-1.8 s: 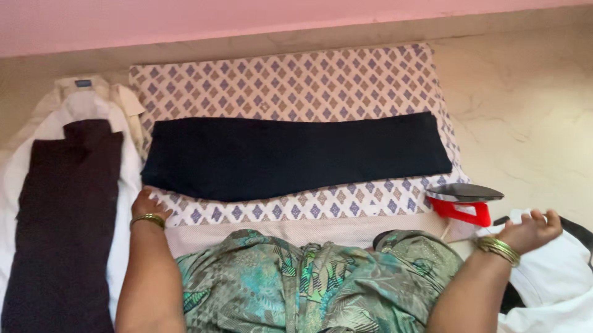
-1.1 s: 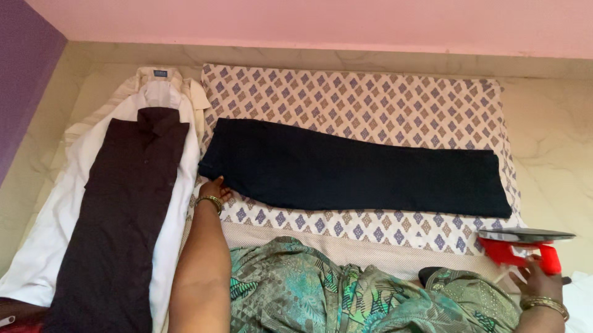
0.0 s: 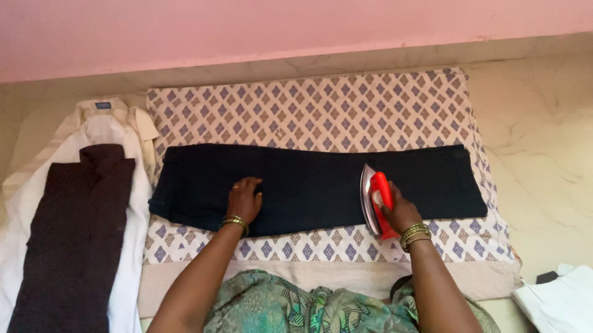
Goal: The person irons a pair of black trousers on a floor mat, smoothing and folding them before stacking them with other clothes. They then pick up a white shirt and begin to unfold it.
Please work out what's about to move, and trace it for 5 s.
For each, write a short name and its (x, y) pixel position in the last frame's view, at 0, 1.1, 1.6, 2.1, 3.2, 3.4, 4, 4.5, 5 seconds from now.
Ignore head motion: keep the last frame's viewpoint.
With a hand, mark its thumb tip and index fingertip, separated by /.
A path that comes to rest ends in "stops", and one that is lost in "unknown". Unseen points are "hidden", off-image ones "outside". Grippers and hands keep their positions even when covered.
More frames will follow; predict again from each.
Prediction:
red clothes iron: (376, 200) (419, 188) (335, 196) (426, 190) (472, 201) (460, 201) (431, 212) (377, 204) (336, 170)
left hand: (258, 194)/(258, 179) (298, 177)/(296, 159) (309, 212)/(306, 188) (310, 213)/(308, 189) (311, 211)/(310, 187) (300, 236)/(299, 214) (219, 191)/(219, 183) (221, 194)/(220, 191) (218, 198)/(220, 196)
right hand: (380, 203)/(391, 181) (426, 188)/(441, 170) (344, 203)/(343, 180) (438, 194)/(447, 172) (481, 202)/(499, 186) (469, 207)/(482, 187) (445, 218)/(450, 193) (389, 208)/(390, 185) (340, 169)/(347, 151)

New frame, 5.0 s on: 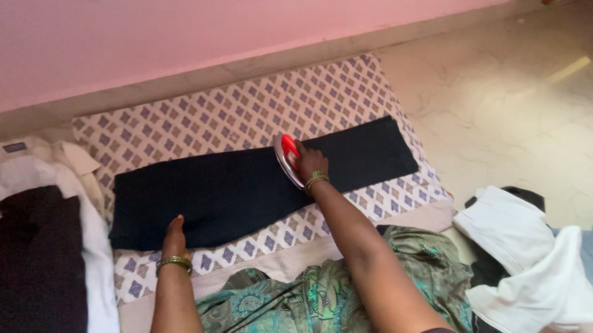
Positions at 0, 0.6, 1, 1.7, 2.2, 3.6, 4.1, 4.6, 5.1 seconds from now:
red clothes iron: (291, 160) (282, 185) (259, 173) (227, 208) (211, 192) (170, 197) (172, 207) (167, 235) (139, 232)
left hand: (180, 216)/(180, 215) (151, 224)/(157, 226) (148, 233)/(155, 231) (140, 234)/(150, 236) (142, 233)/(152, 232) (135, 238)/(148, 233) (128, 239)/(146, 237) (134, 238)/(149, 231) (138, 237)/(153, 220)
right hand: (295, 157)/(296, 140) (288, 185)/(289, 164) (265, 173)/(266, 153) (235, 207)/(231, 185) (218, 193)/(216, 170) (177, 194)/(171, 172) (177, 204)/(168, 181) (178, 236)/(161, 216) (137, 235)/(133, 213)

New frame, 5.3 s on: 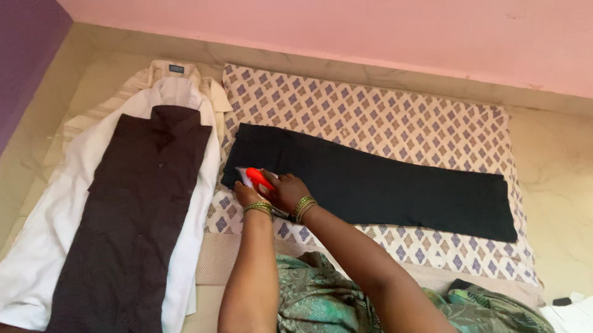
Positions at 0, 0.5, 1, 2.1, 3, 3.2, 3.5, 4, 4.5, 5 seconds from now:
red clothes iron: (262, 186) (283, 196) (343, 202) (461, 216) (451, 207) (436, 207) (435, 211) (483, 214) (474, 206) (468, 195)
left hand: (235, 182)/(247, 176) (237, 180)/(245, 182) (231, 184)/(237, 187) (230, 184)/(238, 191) (311, 190)/(295, 173) (314, 191)/(299, 172) (305, 193)/(294, 174) stops
right hand: (260, 189)/(263, 169) (287, 199)/(286, 179) (358, 210)/(346, 186) (489, 222)/(474, 204) (458, 213)/(457, 199) (444, 212)/(436, 200) (445, 213)/(433, 203) (486, 221)/(488, 208) (489, 210)/(489, 194) (478, 203)/(481, 182)

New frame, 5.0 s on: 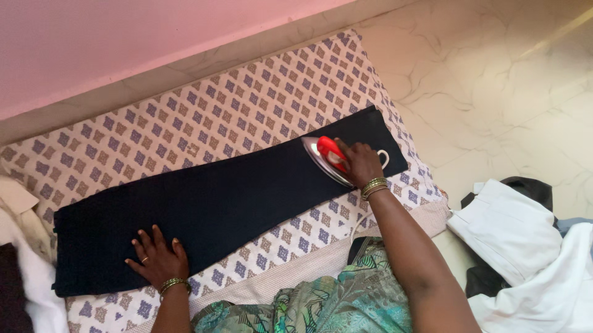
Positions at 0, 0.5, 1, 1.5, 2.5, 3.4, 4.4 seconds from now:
red clothes iron: (332, 158) (392, 148) (384, 135) (382, 130) (399, 186) (438, 189) (418, 201)
left hand: (174, 240)/(152, 227) (172, 240)/(151, 227) (170, 241)/(150, 228) (169, 241)/(148, 228) (210, 303)/(204, 280) (202, 280)/(199, 264) (122, 258)/(129, 254)
right hand: (343, 161)/(337, 140) (400, 150)/(407, 131) (391, 138)/(399, 121) (388, 132)/(397, 114) (401, 182)/(409, 167) (429, 193)/(454, 187) (465, 228)/(486, 212)

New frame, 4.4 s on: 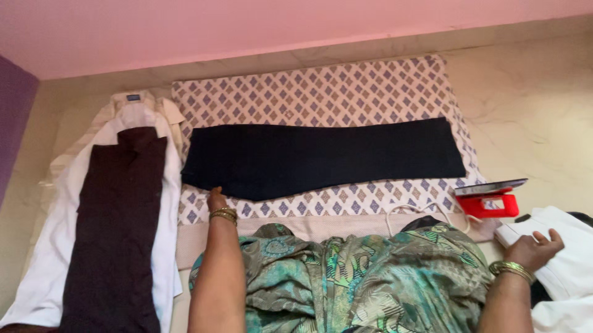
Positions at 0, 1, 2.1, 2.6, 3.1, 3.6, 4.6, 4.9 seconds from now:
black trousers: (320, 157) (320, 157) (315, 161) (321, 156) (373, 152) (359, 155) (359, 155) (344, 157)
left hand: (219, 182)/(222, 183) (215, 173)/(221, 178) (209, 163)/(214, 157) (235, 148)/(234, 146) (399, 184)/(399, 158) (299, 168)/(281, 164) (281, 182)/(271, 171) (284, 190)/(279, 184)
right hand: (531, 239)/(558, 227) (420, 204)/(418, 196) (411, 208)/(407, 200) (401, 200)/(394, 195) (399, 202)/(394, 196) (390, 201)/(385, 194) (402, 182)/(403, 182) (398, 156)/(413, 158)

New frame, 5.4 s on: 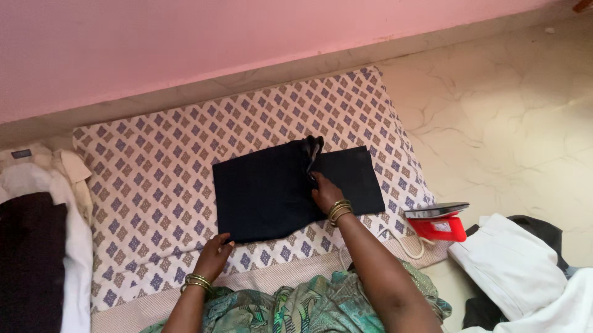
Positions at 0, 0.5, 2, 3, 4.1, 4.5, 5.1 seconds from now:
red clothes iron: (436, 221) (436, 221) (436, 221) (431, 210) (253, 224) (295, 195) (329, 198)
black trousers: (287, 190) (295, 186) (281, 202) stops
left hand: (232, 243)/(227, 234) (235, 243)/(225, 229) (204, 257)/(198, 244) (229, 237)/(210, 219) (240, 228)/(223, 210) (239, 227)/(223, 209) (247, 228)/(240, 207)
right hand: (315, 191)/(315, 173) (360, 180)/(359, 161) (361, 184)/(365, 177) (431, 220)/(439, 216) (257, 223)/(250, 205) (293, 191)/(290, 175) (335, 203)/(329, 178)

